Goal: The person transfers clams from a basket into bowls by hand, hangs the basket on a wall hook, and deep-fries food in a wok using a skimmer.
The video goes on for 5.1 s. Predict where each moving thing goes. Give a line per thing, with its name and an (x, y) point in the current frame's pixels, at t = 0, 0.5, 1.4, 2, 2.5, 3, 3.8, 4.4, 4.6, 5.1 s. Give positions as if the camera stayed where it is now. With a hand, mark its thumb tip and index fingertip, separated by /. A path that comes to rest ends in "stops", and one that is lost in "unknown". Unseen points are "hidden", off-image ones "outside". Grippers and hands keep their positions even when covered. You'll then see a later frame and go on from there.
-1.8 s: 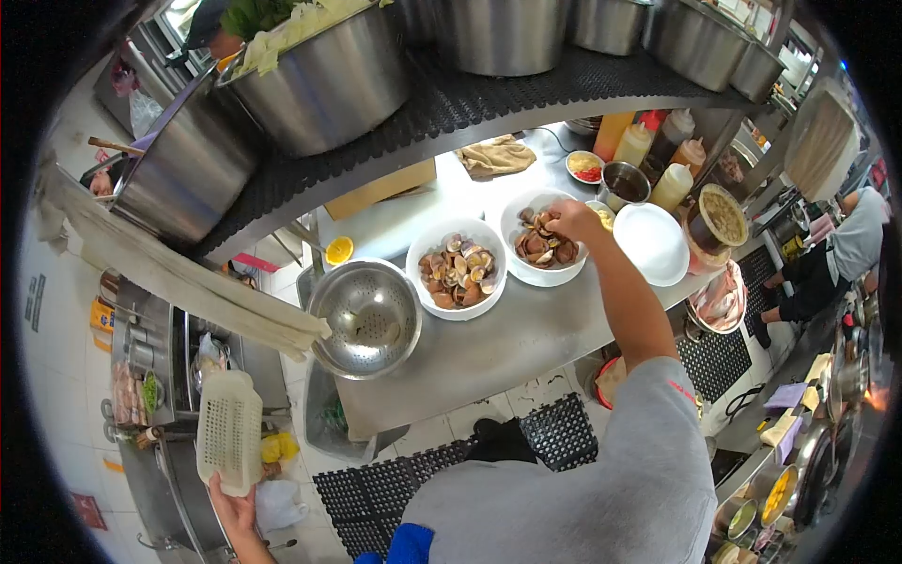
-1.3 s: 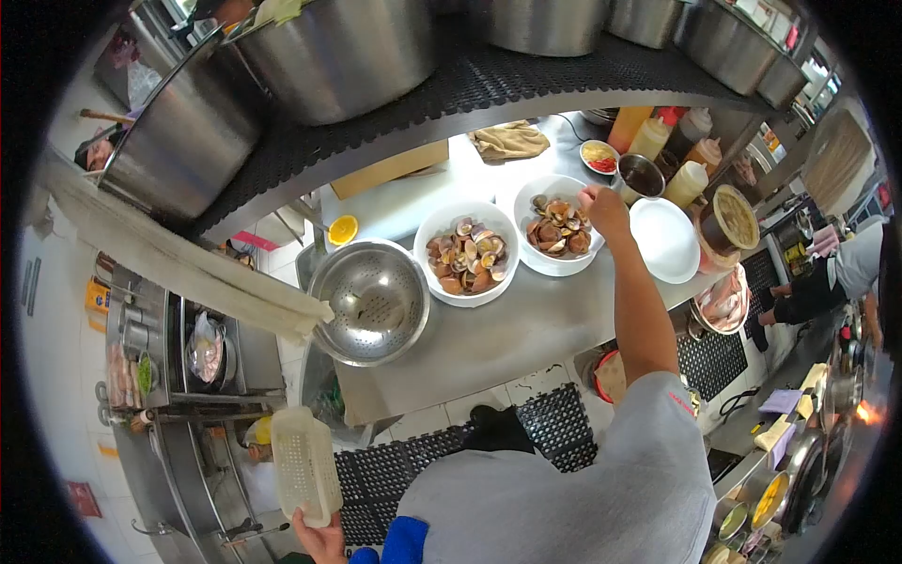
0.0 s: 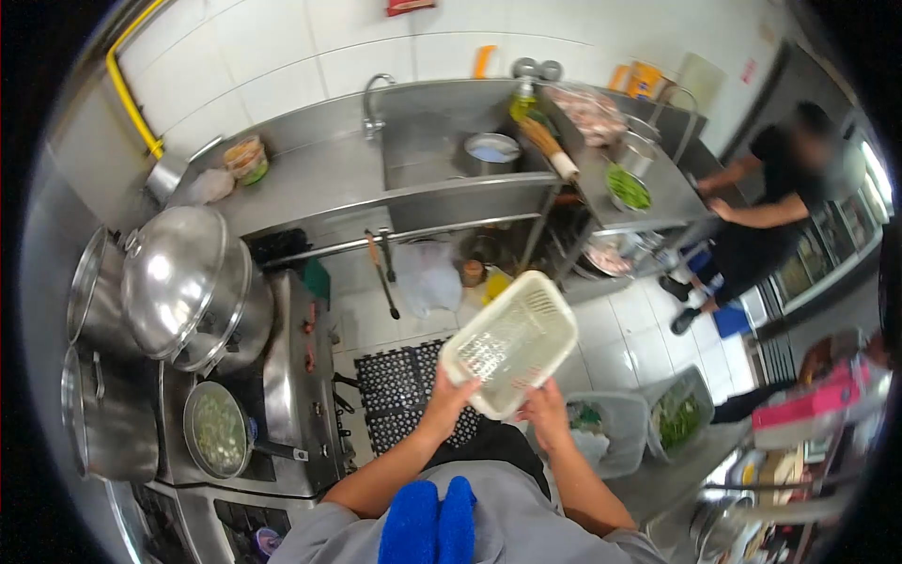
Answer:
white perforated plastic basket: (509, 344) (539, 160) (445, 141) (455, 111) (455, 116) (446, 121) (433, 96) (408, 39) (384, 42) (199, 25)
left hand: (478, 381)/(461, 350) (441, 204)/(466, 202) (208, 20)/(206, 26) outside (181, 12)/(187, 8) (182, 11)/(189, 9) (214, 19)/(213, 19) (356, 87)/(383, 94) (326, 77)/(348, 79) (193, 34)/(167, 52)
right hand: (525, 387)/(525, 374) (505, 235)/(495, 228) (476, 179)/(469, 180) (471, 169)/(468, 169) (470, 176)/(467, 176) (460, 180)/(458, 181) (450, 158)/(448, 157) (412, 108)/(407, 107) (424, 108)/(419, 112) (476, 171)/(472, 169)

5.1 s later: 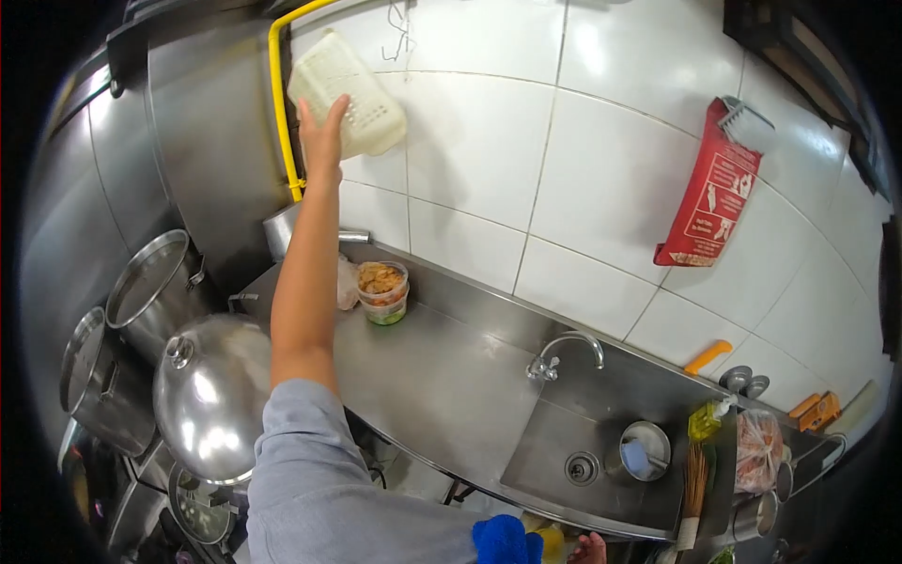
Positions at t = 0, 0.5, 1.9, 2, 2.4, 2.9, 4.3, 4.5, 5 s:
white perforated plastic basket: (347, 96) (383, 70) (483, 150) (483, 150) (483, 150) (483, 150) hidden hidden hidden
left hand: (346, 101)/(311, 99) (399, 74)/(347, 61) (566, 387)/(559, 380) (575, 376)/(575, 380) (591, 364)/(592, 378) (592, 371)/(590, 376) (554, 344)/(552, 348) (580, 350)/(575, 347) outside
right hand: (593, 542)/(593, 532) (574, 530)/(570, 524) (617, 365)/(598, 370) (616, 360)/(594, 365) (585, 357)/(589, 368) (562, 398)/(570, 385) outside outside outside

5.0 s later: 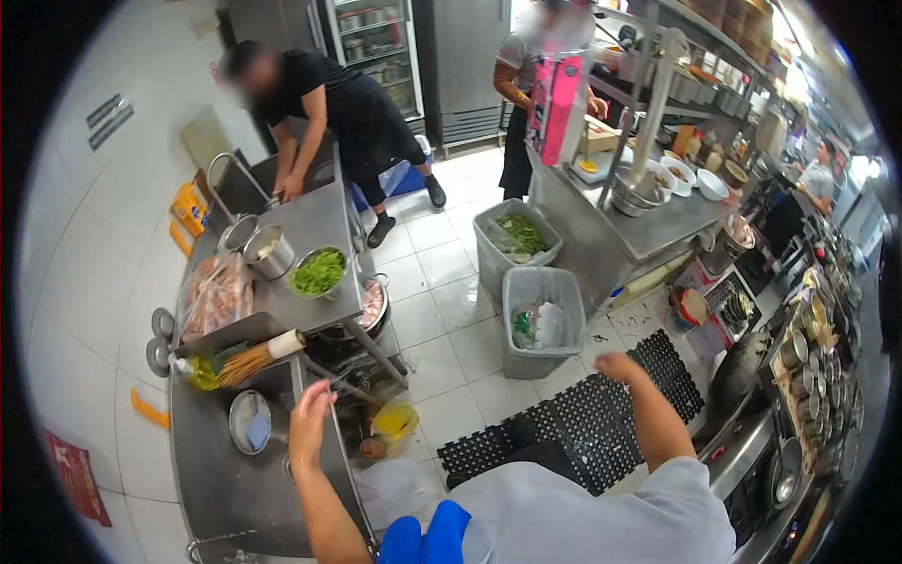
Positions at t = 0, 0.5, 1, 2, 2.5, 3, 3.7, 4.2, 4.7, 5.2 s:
long cream cloth towel: (653, 113) (653, 113) (653, 113) (712, 156) (696, 121) (664, 117) stops
left hand: (320, 399)/(321, 386) (452, 371)/(442, 372) (577, 278)/(567, 280) (702, 173)/(704, 169) (702, 185)/(710, 190) (659, 177)/(660, 178) (667, 330)/(661, 334) (652, 360)/(651, 359) (696, 324)/(691, 323) (674, 255)/(669, 252)
right hand: (596, 368)/(599, 360) (666, 365)/(665, 358) (644, 427)/(641, 434) (729, 139)/(738, 129) (689, 186)/(690, 168) (646, 344)/(644, 348) (654, 418)/(653, 419) (653, 461)/(646, 463) (647, 454)/(640, 455) (638, 487)/(629, 486)

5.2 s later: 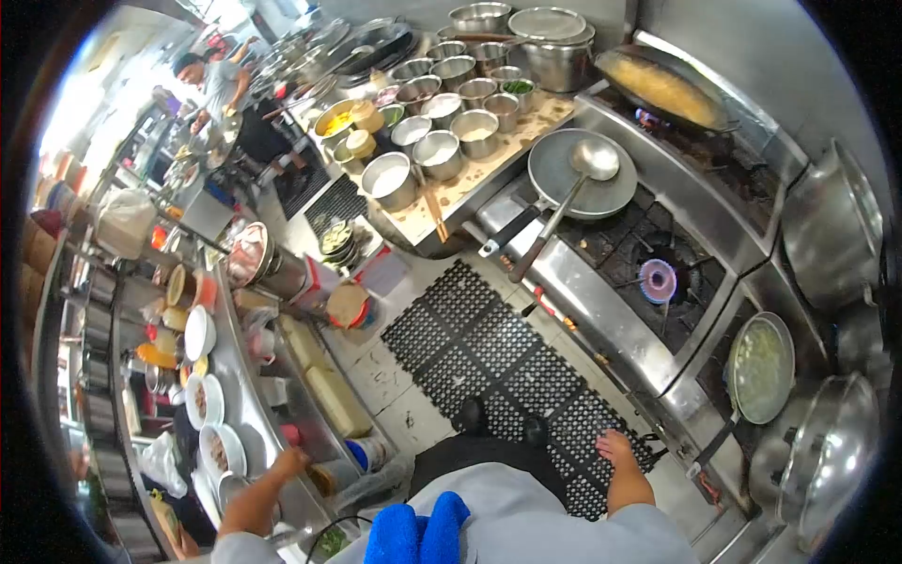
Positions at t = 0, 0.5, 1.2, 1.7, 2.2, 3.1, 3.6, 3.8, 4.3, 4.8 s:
gas valve lever: (653, 454) hidden hidden (657, 422) (652, 423) (636, 433) hidden hidden hidden hidden
left hand: (309, 459)/(307, 459) (441, 481)/(438, 477) (342, 509)/(316, 501) (332, 508)/(300, 503) (329, 510)/(300, 504) (331, 511)/(300, 505) (361, 448)/(340, 435) (364, 390)/(358, 383) (380, 348)/(382, 353) (386, 346)/(389, 349)
right hand: (609, 428)/(605, 431) (648, 432)/(649, 428) (661, 426)/(651, 423) (667, 430)/(657, 423) (667, 429)/(655, 423) (540, 465)/(545, 466) (542, 253)/(512, 264) (548, 230)/(528, 237) (560, 230)/(563, 233) (513, 35)/(506, 51)

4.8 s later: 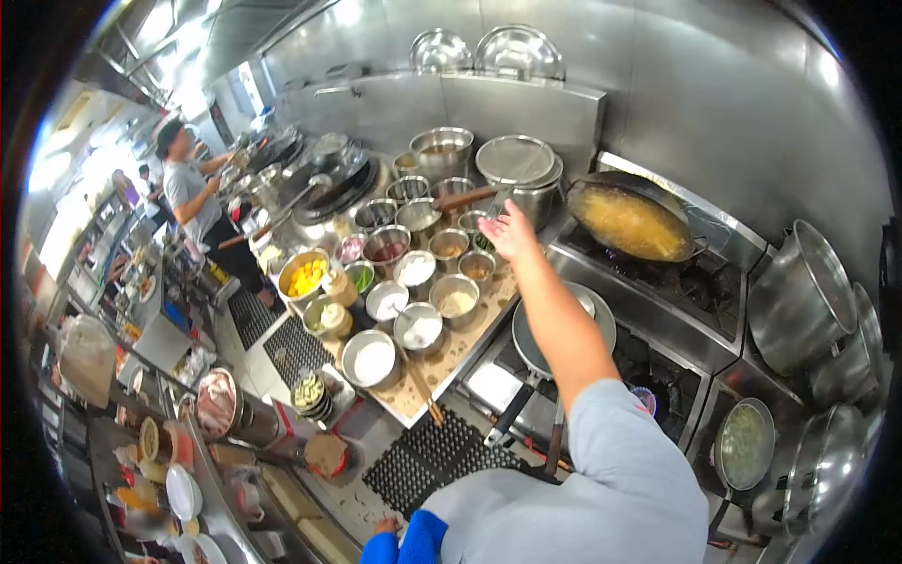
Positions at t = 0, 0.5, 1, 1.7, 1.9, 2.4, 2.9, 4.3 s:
wire mesh skimmer: (513, 158) (545, 110) (694, 183) (686, 212) (681, 220) (668, 232) (672, 231) (668, 188)
batch of spring rolls: (631, 224) (631, 224) (631, 224) (631, 224) (631, 224) (635, 224) (643, 228) (608, 229)
right hand: (508, 202)/(496, 216) (551, 212)/(550, 214) (724, 277)/(731, 271) (731, 281)/(732, 283) (724, 282)/(726, 286) (711, 283)/(716, 285) (721, 282)/(723, 285) (721, 273)/(727, 263)

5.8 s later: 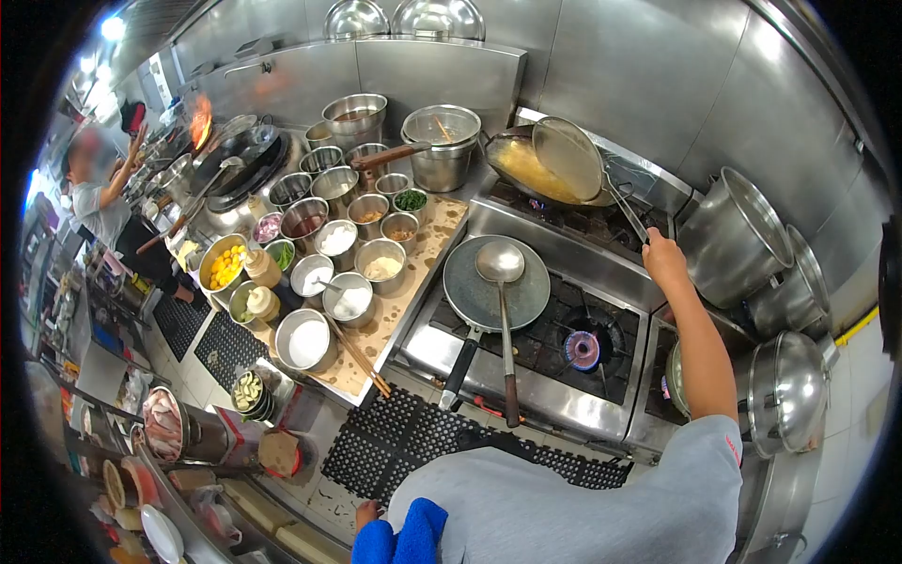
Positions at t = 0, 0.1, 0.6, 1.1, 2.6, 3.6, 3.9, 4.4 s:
batch of spring rolls: (538, 171) (538, 171) (538, 171) (538, 171) (538, 171) (531, 167) (524, 166) (515, 162)
right hand: (646, 248)/(651, 234) (645, 248)/(651, 236) (635, 240)/(643, 233) (627, 235)/(634, 233) (635, 232)/(640, 229) (613, 229)/(619, 231) (610, 227)/(617, 229) (625, 222)/(627, 225)

